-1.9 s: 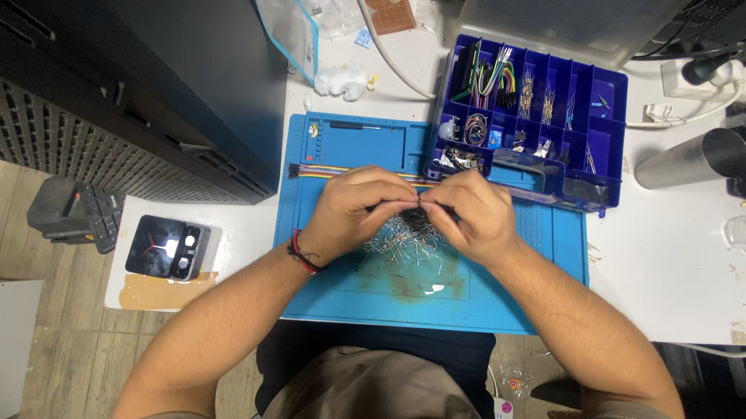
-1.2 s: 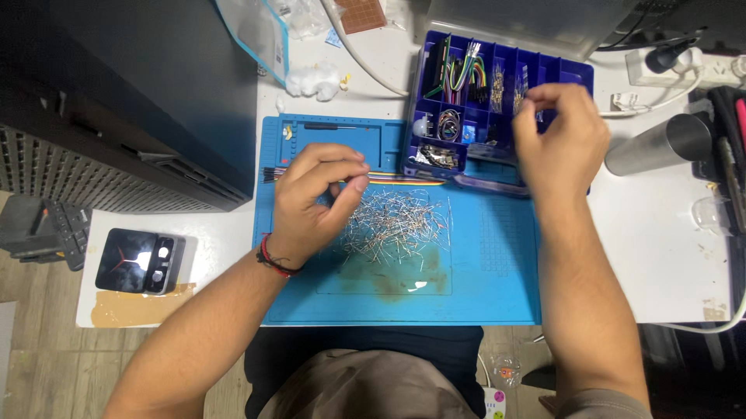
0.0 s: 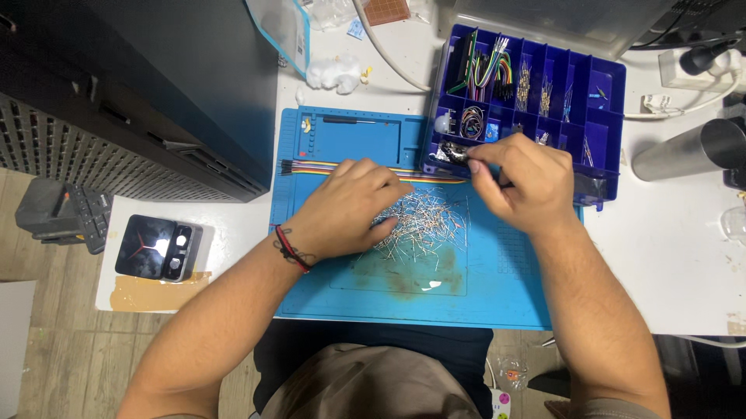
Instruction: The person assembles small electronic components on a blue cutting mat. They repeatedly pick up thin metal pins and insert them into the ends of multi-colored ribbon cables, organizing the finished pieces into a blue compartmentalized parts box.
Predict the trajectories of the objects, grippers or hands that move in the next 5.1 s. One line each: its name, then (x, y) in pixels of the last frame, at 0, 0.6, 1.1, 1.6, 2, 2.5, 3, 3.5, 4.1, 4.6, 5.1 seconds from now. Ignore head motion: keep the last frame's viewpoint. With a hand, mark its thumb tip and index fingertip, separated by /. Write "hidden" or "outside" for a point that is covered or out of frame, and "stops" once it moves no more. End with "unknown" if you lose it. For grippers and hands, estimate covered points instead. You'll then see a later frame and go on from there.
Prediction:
small resistor with thin wire leads: hidden hidden hidden (416, 200) (414, 202) (413, 200) (411, 210) (409, 217) (411, 220) (418, 211) (421, 208)
left hand: (393, 221)/(403, 196) (394, 226)/(394, 211) (398, 234)/(400, 227) (406, 201)/(407, 198) (407, 203)/(410, 182) (409, 202)/(411, 193) (405, 214)/(408, 210) (404, 222)/(407, 215) (405, 222)/(408, 218) (408, 213)/(415, 206) (406, 208)/(410, 201)
right hand: (471, 157)/(472, 155) (449, 177)/(449, 175) (443, 184)/(445, 182) (420, 210)/(419, 192) (420, 198)/(418, 195) (420, 196)/(425, 194) (415, 205)/(421, 204) (415, 215)/(418, 213) (414, 217)/(418, 218) (425, 210)/(426, 213) (429, 209)/(434, 210)

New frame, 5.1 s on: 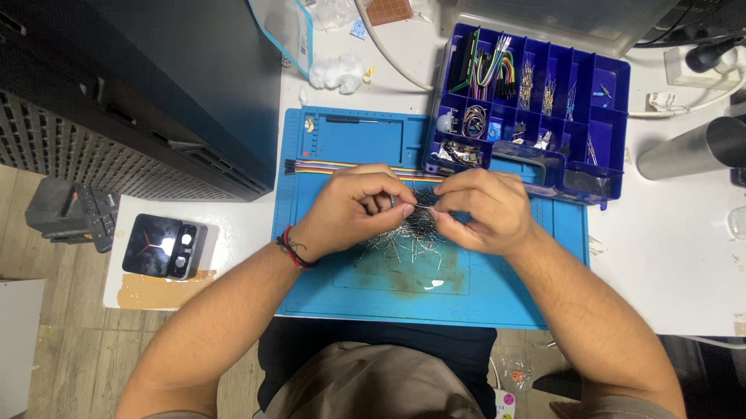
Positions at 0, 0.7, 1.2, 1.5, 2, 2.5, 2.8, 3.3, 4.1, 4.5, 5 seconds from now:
small resistor with thin wire leads: (423, 207) (421, 203) (423, 197) (418, 204) (418, 198) (412, 194) (411, 193) (414, 197) stops
left hand: (408, 207)/(413, 200) (407, 200)/(412, 196) (409, 205)/(422, 184) (418, 211)/(418, 201) (411, 200)/(413, 195) (408, 197)/(407, 198) (405, 192)/(406, 192) (405, 197)/(411, 193) (408, 199)/(408, 198) stops
right hand: (431, 208)/(437, 210) (425, 200)/(433, 204) (434, 196)/(436, 196) (414, 204)/(418, 205) (417, 200)/(422, 192) (421, 192)/(417, 191) (419, 195)/(419, 186) (420, 197)/(427, 195) stops

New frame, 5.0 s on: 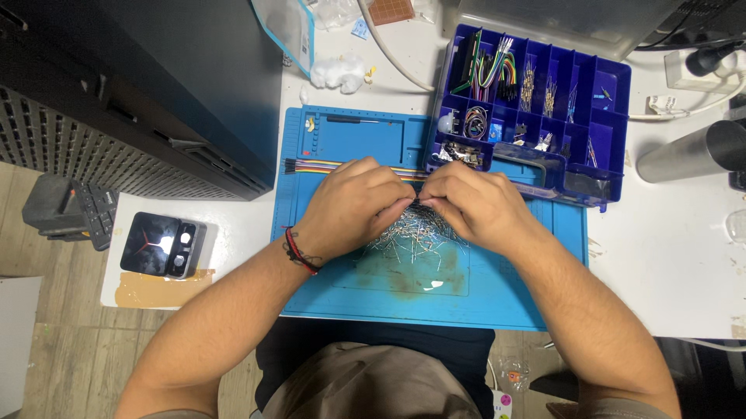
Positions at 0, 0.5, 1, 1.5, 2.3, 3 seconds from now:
left hand: (407, 199)/(407, 200) (409, 202)/(408, 201) (409, 204)/(407, 203) (407, 202)/(408, 202) (416, 221)/(418, 217) (411, 204)/(417, 200)

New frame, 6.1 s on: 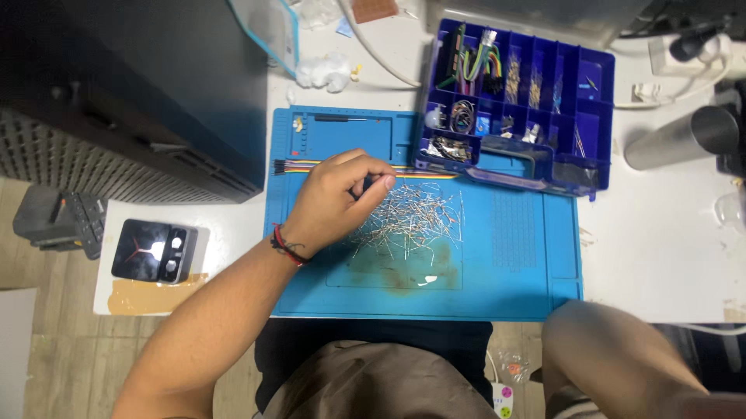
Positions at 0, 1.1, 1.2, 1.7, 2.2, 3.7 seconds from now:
left hand: (387, 178)/(392, 175) (394, 206)/(380, 205) (394, 205)/(380, 206) (398, 190)/(399, 187) (404, 200)/(409, 190) (408, 198)/(412, 194)
right hand: (713, 385)/(705, 365) (401, 216)/(406, 202) (404, 214)/(402, 197) (414, 189)/(416, 184) (413, 193)/(416, 192) (417, 196)/(422, 197)

